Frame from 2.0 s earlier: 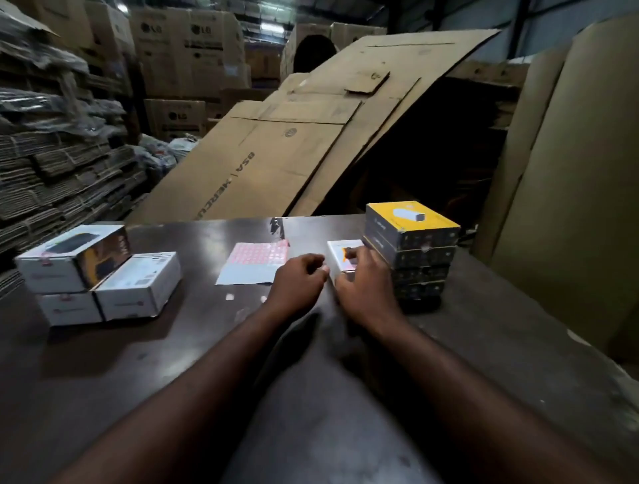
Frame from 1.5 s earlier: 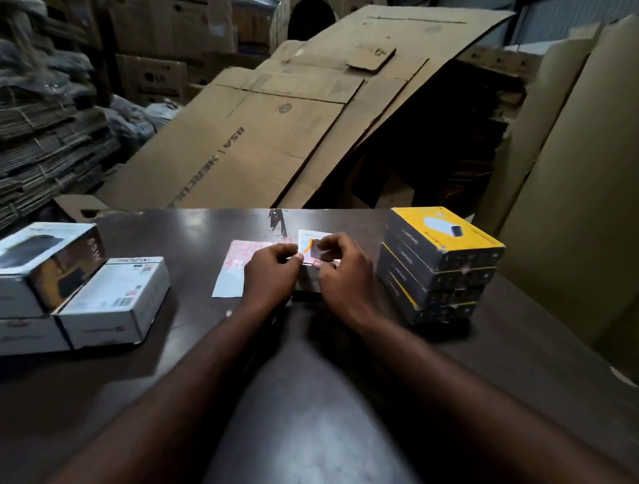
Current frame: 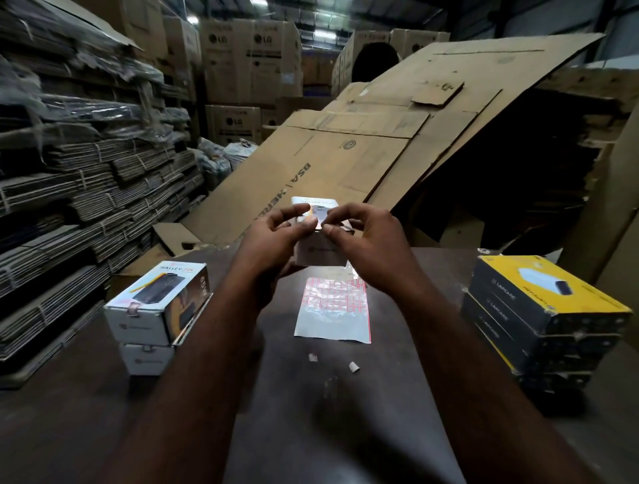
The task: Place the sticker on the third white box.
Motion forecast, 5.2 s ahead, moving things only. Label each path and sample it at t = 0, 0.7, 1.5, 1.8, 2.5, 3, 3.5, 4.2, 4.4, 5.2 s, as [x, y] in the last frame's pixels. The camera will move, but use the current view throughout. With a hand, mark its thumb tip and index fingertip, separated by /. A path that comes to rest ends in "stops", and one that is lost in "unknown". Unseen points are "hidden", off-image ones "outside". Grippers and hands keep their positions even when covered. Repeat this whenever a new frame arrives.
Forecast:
white product box: [318, 234] [321, 228] [317, 216] [318, 217] [321, 215] [323, 217] [319, 217] [323, 219] [324, 219] [340, 198]
left hand: [315, 216]/[313, 202] [319, 214]/[320, 207] [317, 221]/[314, 203] [319, 222]/[316, 204] [324, 221]/[319, 204] [326, 222]/[322, 204] [321, 220]/[318, 204] [327, 221]/[324, 206] [326, 222]/[323, 205] [334, 219]/[330, 200]
right hand: [325, 224]/[324, 223] [334, 220]/[331, 220] [335, 204]/[335, 196] [336, 203]/[334, 190] [332, 212]/[327, 205] [327, 217]/[327, 208] [333, 217]/[331, 212] [332, 221]/[329, 215] [332, 221]/[331, 214] [339, 210]/[337, 200]

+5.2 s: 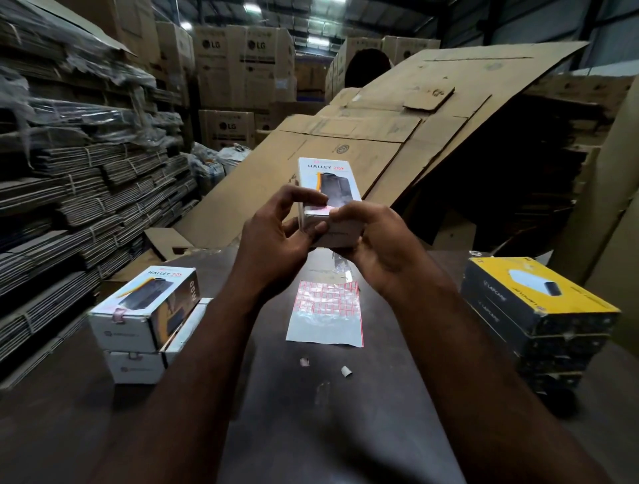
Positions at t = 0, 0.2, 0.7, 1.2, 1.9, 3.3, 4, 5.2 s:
white product box: [330, 201] [334, 203] [335, 204] [325, 207] [320, 213] [313, 245] [322, 258] [317, 258]
left hand: [324, 222]/[320, 202] [328, 225]/[324, 204] [330, 224]/[328, 201] [320, 218]/[316, 196] [312, 205]/[297, 188] [321, 234]/[303, 204] [329, 240]/[306, 186] [325, 229]/[322, 205]
right hand: [329, 213]/[328, 203] [335, 214]/[330, 205] [343, 195]/[340, 205] [329, 214]/[339, 180] [314, 234]/[322, 197] [337, 209]/[344, 183] [332, 205]/[333, 208] [338, 208]/[334, 215]

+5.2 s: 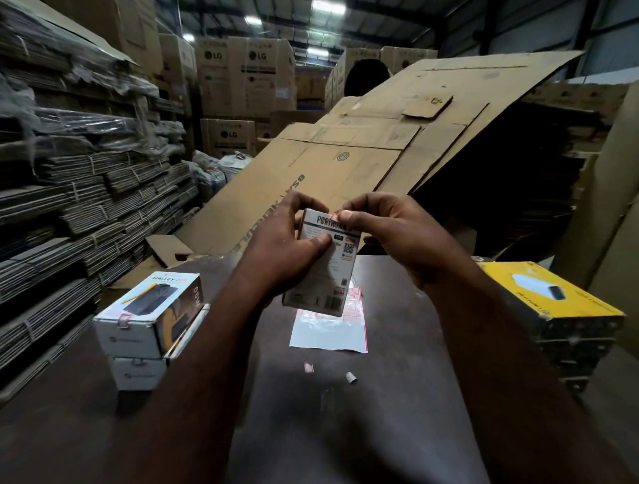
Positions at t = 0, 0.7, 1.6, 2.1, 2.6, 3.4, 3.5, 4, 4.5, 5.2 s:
white product box: [321, 262] [321, 263] [329, 265] [329, 264] [326, 260] [343, 242] [344, 244] [332, 256] [319, 251] [313, 223]
left hand: [329, 234]/[326, 210] [329, 238]/[326, 210] [335, 241]/[334, 212] [335, 240]/[335, 212] [334, 243]/[334, 209] [335, 240]/[336, 206] [336, 241]/[337, 207] [338, 241]/[334, 208] [322, 228]/[319, 194] [290, 193]/[271, 178]
right hand: [341, 213]/[337, 220] [340, 206]/[338, 222] [346, 204]/[343, 224] [341, 213]/[342, 222] [336, 219]/[344, 214] [347, 217]/[364, 204] [348, 215]/[358, 206] [351, 196]/[340, 213] [321, 214]/[332, 206] [333, 216]/[335, 194]

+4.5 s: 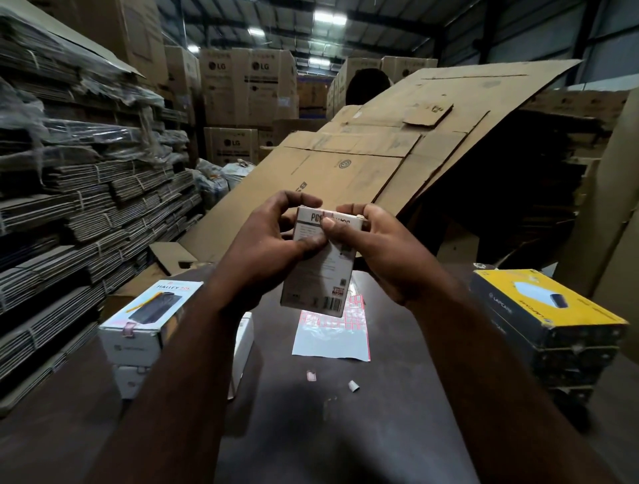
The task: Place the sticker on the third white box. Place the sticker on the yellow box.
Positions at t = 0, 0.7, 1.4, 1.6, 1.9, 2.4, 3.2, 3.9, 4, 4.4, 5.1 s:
white product box: [321, 260] [316, 233] [314, 256] [304, 275] [264, 301] [231, 307] [206, 326] stops
left hand: [324, 237]/[321, 204] [293, 202]/[275, 188] [296, 239]/[306, 248] [292, 249]/[294, 265] [271, 280]/[259, 299] [227, 288]/[209, 300] [210, 302]/[201, 298] [232, 273]/[232, 252] [259, 251]/[254, 238] [350, 313]/[346, 302] [322, 339]/[311, 323]
right hand: [324, 223]/[334, 215] [336, 225]/[338, 204] [323, 236]/[344, 235] [306, 254]/[322, 259] [278, 285]/[289, 275] [241, 351]/[252, 267] [211, 336]/[229, 295] [241, 298]/[254, 292] [280, 287]/[286, 293] [343, 330]/[349, 321] [341, 338]/[337, 320]

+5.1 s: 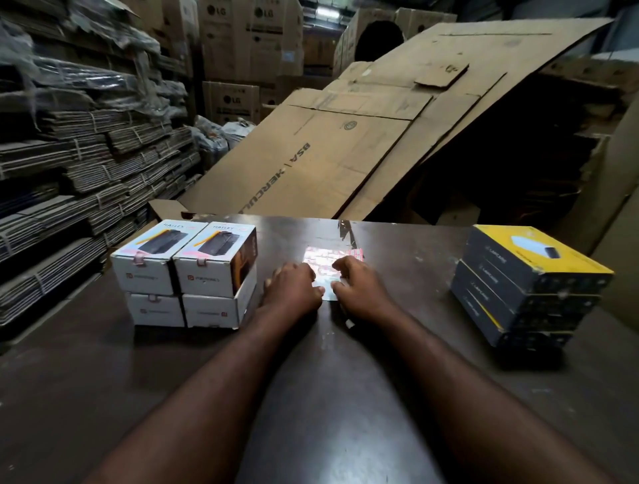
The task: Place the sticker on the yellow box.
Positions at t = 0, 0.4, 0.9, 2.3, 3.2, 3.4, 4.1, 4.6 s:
pink sticker sheet: [326, 270] [333, 271] [293, 260] [317, 273] stops
yellow and black box: [537, 258] [537, 258] [537, 258] [472, 242] [375, 208] [355, 200] [342, 225] [343, 229]
small pink sticker: hidden hidden hidden hidden [380, 211] [360, 207] [345, 205] [353, 206]
left hand: [322, 285]/[312, 270] [308, 278]/[297, 263] [348, 269]/[349, 263] [479, 233]/[469, 242] [355, 185]/[363, 181] [330, 182]/[344, 169] [330, 181]/[329, 196] [334, 182]/[333, 198]
right hand: [339, 285]/[337, 269] [333, 300]/[351, 279] [368, 282]/[368, 283] [505, 225]/[522, 221] [401, 189]/[399, 187] [381, 185]/[379, 183] [354, 224]/[350, 200] [352, 205]/[355, 199]

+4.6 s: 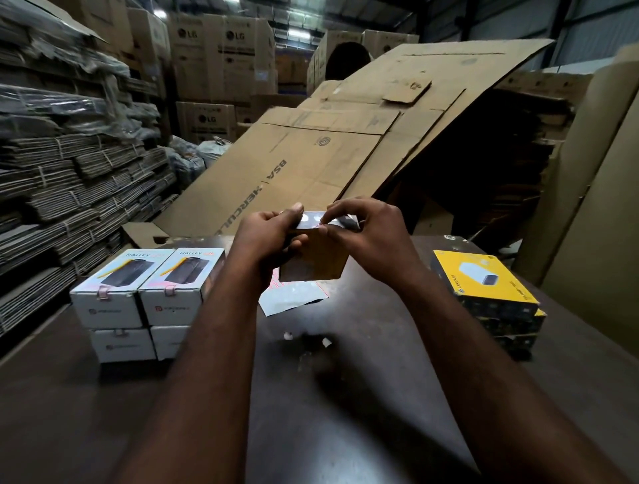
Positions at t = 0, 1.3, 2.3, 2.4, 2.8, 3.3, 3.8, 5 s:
yellow and black box: [316, 247] [315, 267] [305, 262] [305, 262] [306, 261] [307, 256] stops
small pink sticker: [321, 227] [330, 237] [319, 226] [317, 226] [319, 219] [320, 217] [314, 233] [314, 234]
right hand: [320, 225]/[322, 220] [330, 233]/[329, 234] [326, 220]/[317, 216] [327, 224]/[316, 219] [326, 210]/[318, 215] [325, 209]/[323, 207] [316, 224]/[311, 226] [318, 232]/[312, 226]

